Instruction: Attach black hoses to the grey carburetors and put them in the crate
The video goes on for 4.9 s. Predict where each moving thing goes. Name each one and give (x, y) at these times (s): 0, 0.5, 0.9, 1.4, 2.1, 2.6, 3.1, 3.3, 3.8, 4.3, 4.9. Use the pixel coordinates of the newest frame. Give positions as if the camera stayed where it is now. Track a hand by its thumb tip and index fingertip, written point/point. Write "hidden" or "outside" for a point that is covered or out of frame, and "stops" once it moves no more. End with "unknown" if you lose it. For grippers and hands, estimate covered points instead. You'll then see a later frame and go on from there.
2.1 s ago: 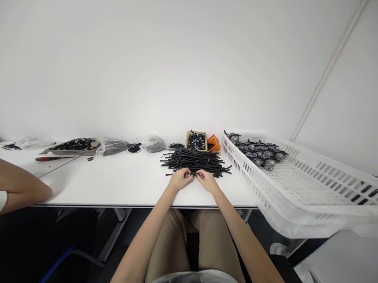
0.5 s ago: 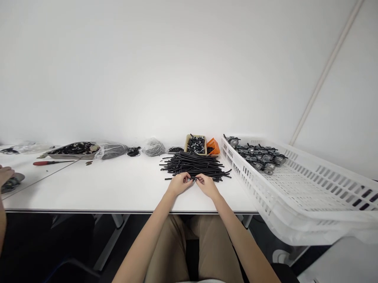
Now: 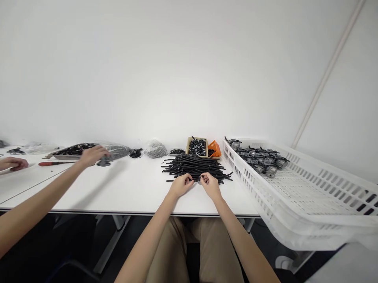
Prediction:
grey carburetor: (104, 160) (104, 160) (104, 160) (146, 168) (201, 187) (199, 183) stops
short black hose with clip: (198, 181) (199, 181) (198, 182) (198, 182) (203, 180) (207, 173) (204, 174) stops
left hand: (193, 181)/(192, 181) (192, 181)/(192, 183) (168, 174)/(169, 174) (144, 173)/(141, 177) (201, 180)/(197, 185) (204, 189)/(198, 173) stops
right hand: (202, 178)/(200, 177) (200, 180)/(199, 179) (199, 182)/(200, 181) (200, 183)/(199, 181) (201, 182)/(198, 179) (208, 172)/(206, 171) (208, 172)/(209, 169) (203, 175)/(203, 170) (201, 177)/(198, 173) stops

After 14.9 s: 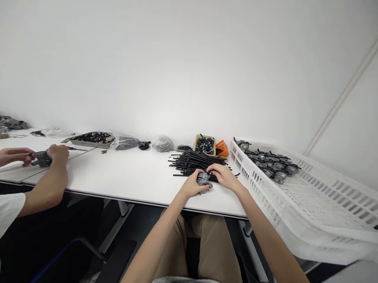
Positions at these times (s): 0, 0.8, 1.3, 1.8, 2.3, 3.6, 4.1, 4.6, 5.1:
grey carburetor: (204, 180) (204, 180) (204, 181) (203, 180) (203, 179) (202, 179) (198, 177) (190, 179) (190, 179)
short black hose with clip: (209, 174) (209, 174) (208, 174) (209, 175) (211, 175) (208, 172) (198, 163) hidden hidden
left hand: (210, 188)/(205, 174) (210, 187)/(205, 174) (209, 188)/(204, 174) (208, 187)/(204, 174) (208, 185)/(204, 173) (207, 184)/(204, 170) (196, 171)/(195, 167) (186, 172)/(190, 173) (186, 172)/(189, 173)
right hand: (213, 172)/(205, 173) (210, 173)/(206, 172) (209, 174)/(207, 172) (209, 178)/(206, 175) (212, 179)/(208, 173) (206, 174)/(203, 175) (198, 161)/(194, 165) (209, 158)/(207, 158) (205, 180)/(204, 182)

